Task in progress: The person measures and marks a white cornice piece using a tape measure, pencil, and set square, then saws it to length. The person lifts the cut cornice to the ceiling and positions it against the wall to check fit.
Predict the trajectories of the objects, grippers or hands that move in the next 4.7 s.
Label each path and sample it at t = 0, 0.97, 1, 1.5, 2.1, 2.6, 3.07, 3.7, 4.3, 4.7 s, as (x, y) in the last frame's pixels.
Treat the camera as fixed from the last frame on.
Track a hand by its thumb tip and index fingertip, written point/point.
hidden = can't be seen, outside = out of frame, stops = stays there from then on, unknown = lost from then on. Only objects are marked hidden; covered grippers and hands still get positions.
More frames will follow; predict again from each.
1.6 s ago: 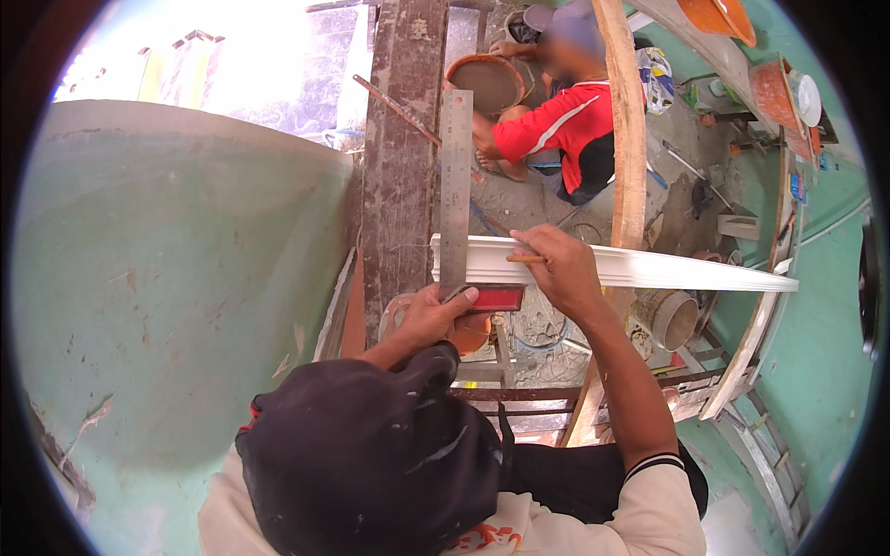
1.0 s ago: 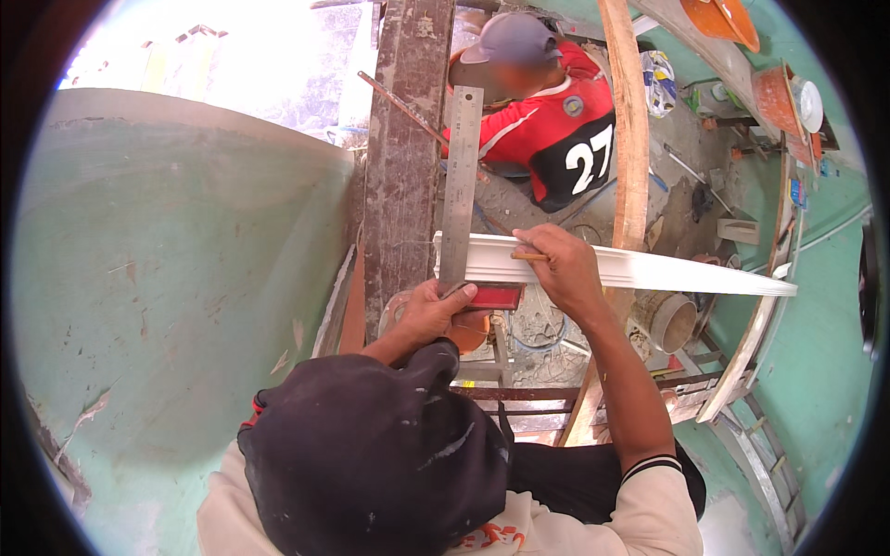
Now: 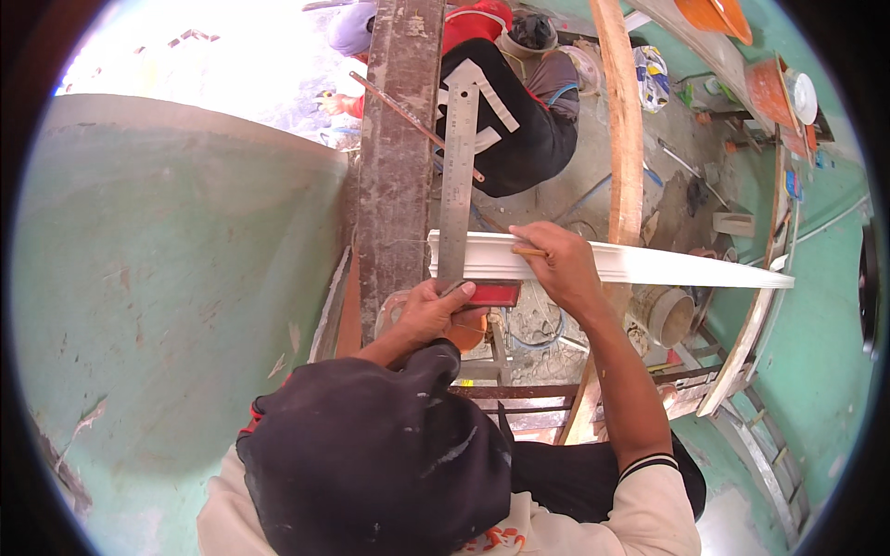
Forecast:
steel set square with red handle: (455, 211) (459, 206) (459, 206) (460, 199) (460, 198) (462, 185) (461, 154) (460, 213) stops
orange wooden pencil: (528, 252) (512, 227) (510, 227) (460, 228) (447, 247) (463, 215) (428, 196) (436, 206) (444, 216) (446, 218)
right hand: (521, 249)/(516, 229) (486, 235)/(483, 229) (483, 236)/(480, 231) (451, 251)/(451, 243) (444, 265)/(448, 257) (453, 234)/(455, 226) (438, 215)/(444, 208) (439, 208)/(443, 201) (445, 229)/(449, 220) (448, 233)/(449, 223)

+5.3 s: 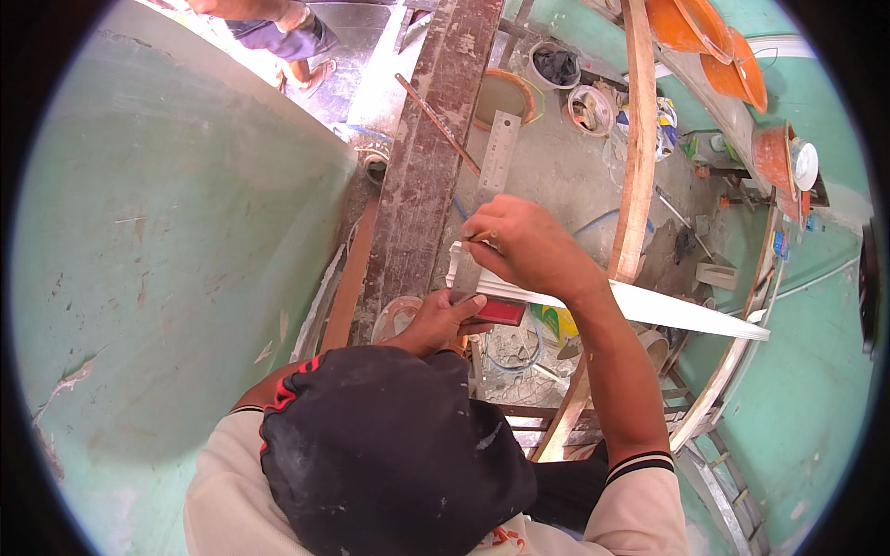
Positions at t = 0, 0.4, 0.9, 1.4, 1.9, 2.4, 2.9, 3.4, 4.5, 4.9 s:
steel set square with red handle: (480, 229) (481, 228) (477, 240) (406, 74) (460, 20) (458, 26) (451, 43) (467, 73) (406, 262) (408, 255)
orange wooden pencil: (480, 236) (481, 236) (601, 198) (842, 306) (836, 367) (842, 409) (671, 262) (636, 232) (572, 294) (589, 291)
left hand: (480, 297)/(486, 299) (481, 296)/(487, 297) (479, 315)/(480, 295) (415, 149)/(410, 139) (465, 51)/(460, 51) (460, 60)/(454, 57) (445, 70)/(422, 61) (424, 86)/(419, 88) (432, 266)/(426, 266) (435, 258)/(451, 242)
right hand: (476, 249)/(476, 240) (476, 251)/(477, 242) (569, 206)/(546, 209) (857, 340)/(798, 171) (827, 421)/(829, 280) (839, 370)/(834, 259) (639, 257)/(634, 246) (608, 211)/(595, 205) (554, 281)/(536, 280) (587, 270)/(554, 273)

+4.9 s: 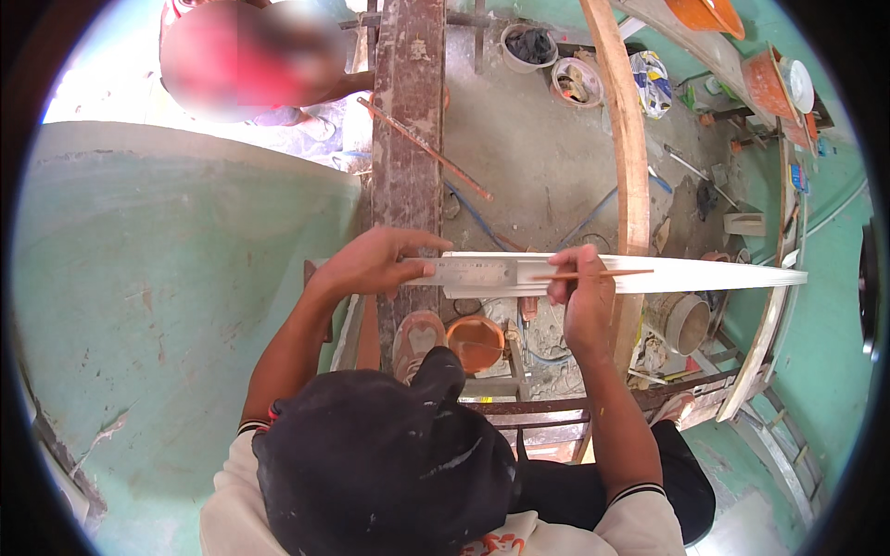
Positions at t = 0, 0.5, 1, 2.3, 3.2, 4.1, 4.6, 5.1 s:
steel set square with red handle: (403, 272) (388, 274) stops
orange wooden pencil: (594, 274) (566, 280) (560, 275) (548, 266) stops
left hand: (429, 270)/(444, 251) (408, 270)/(439, 252) stops
right hand: (587, 252)/(554, 262) (529, 265)/(522, 255) (517, 263)/(512, 254) (510, 258)/(503, 250) (511, 262)/(510, 257) stops

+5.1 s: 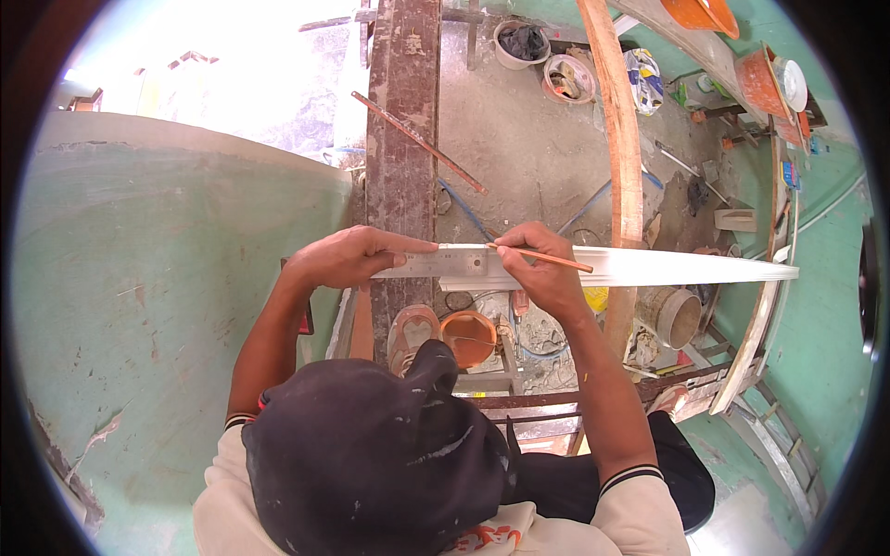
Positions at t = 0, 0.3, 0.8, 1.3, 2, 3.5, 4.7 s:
steel set square with red handle: (381, 270) (381, 270) (379, 275) (389, 53) (386, 79) (395, 71) (395, 71)
orange wooden pencil: (541, 256) (542, 257) (562, 250) (636, 223) hidden hidden hidden
long white cornice piece: (617, 267) (617, 267) (617, 267) (617, 267) (617, 267) (617, 267) (679, 277)
reddish hacksaw blade: (417, 140) (417, 140) (417, 140) (417, 140) (417, 140) (431, 120) (509, 250)
left hand: (399, 262)/(438, 246) (402, 261)/(436, 246) (399, 257)/(424, 244) (358, 6)/(364, 10) (357, 46)/(356, 48) (427, 153)/(438, 147) (511, 282)/(509, 265)
right hand: (505, 252)/(505, 248) (505, 253)/(505, 249) (535, 232)/(524, 245) (625, 229)/(602, 240) (778, 530)/(785, 532) unknown

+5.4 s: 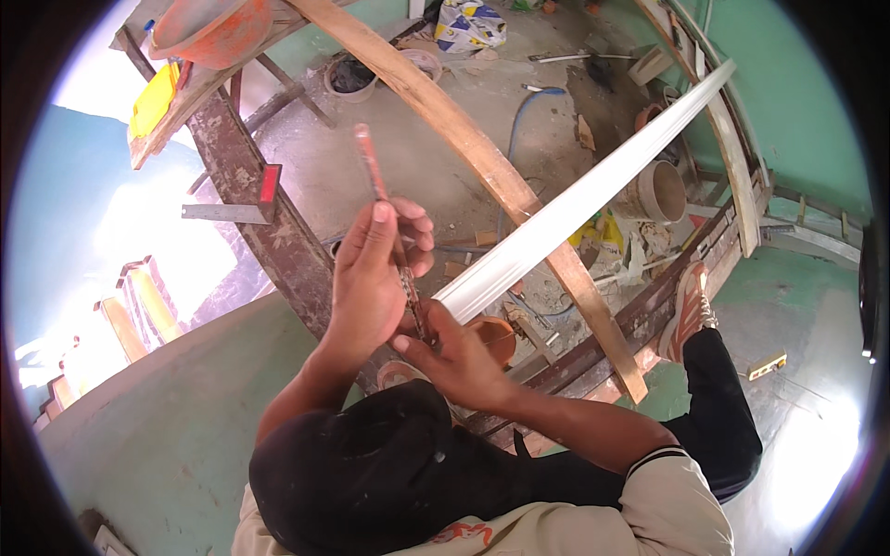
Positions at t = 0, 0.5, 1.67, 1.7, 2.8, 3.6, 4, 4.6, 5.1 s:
long white cornice piece: (563, 215) (579, 204) (590, 221) stops
reddish hacksaw blade: (394, 234) (605, 227) (508, 281) (503, 278) (495, 284) (492, 285) (492, 284) (496, 288) (502, 283)
left hand: (372, 210)/(410, 212) (432, 315)/(427, 316) (483, 301)/(482, 303) (482, 301)/(480, 302) (479, 301)/(475, 306) stops
right hand: (410, 331)/(409, 316) (574, 232)/(582, 232) (516, 344)/(520, 343) (512, 345)/(517, 343) (496, 341)/(500, 339) stops

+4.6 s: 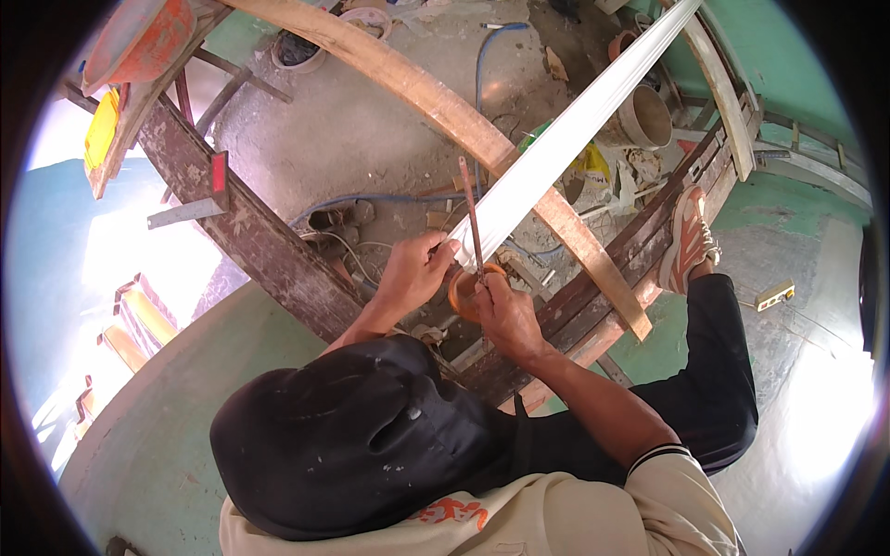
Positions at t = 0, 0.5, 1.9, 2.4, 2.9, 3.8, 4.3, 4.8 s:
reddish hacksaw blade: (476, 231) (481, 224) (493, 247) (485, 244) (479, 249) (476, 252) (476, 255) (476, 261)
right hand: (480, 287)/(486, 287) (481, 283)/(485, 289) (508, 282)/(496, 279) (488, 283)/(494, 284) (482, 284)/(488, 285) (478, 283)/(487, 288) (476, 287)/(486, 291) (476, 294)/(487, 292)

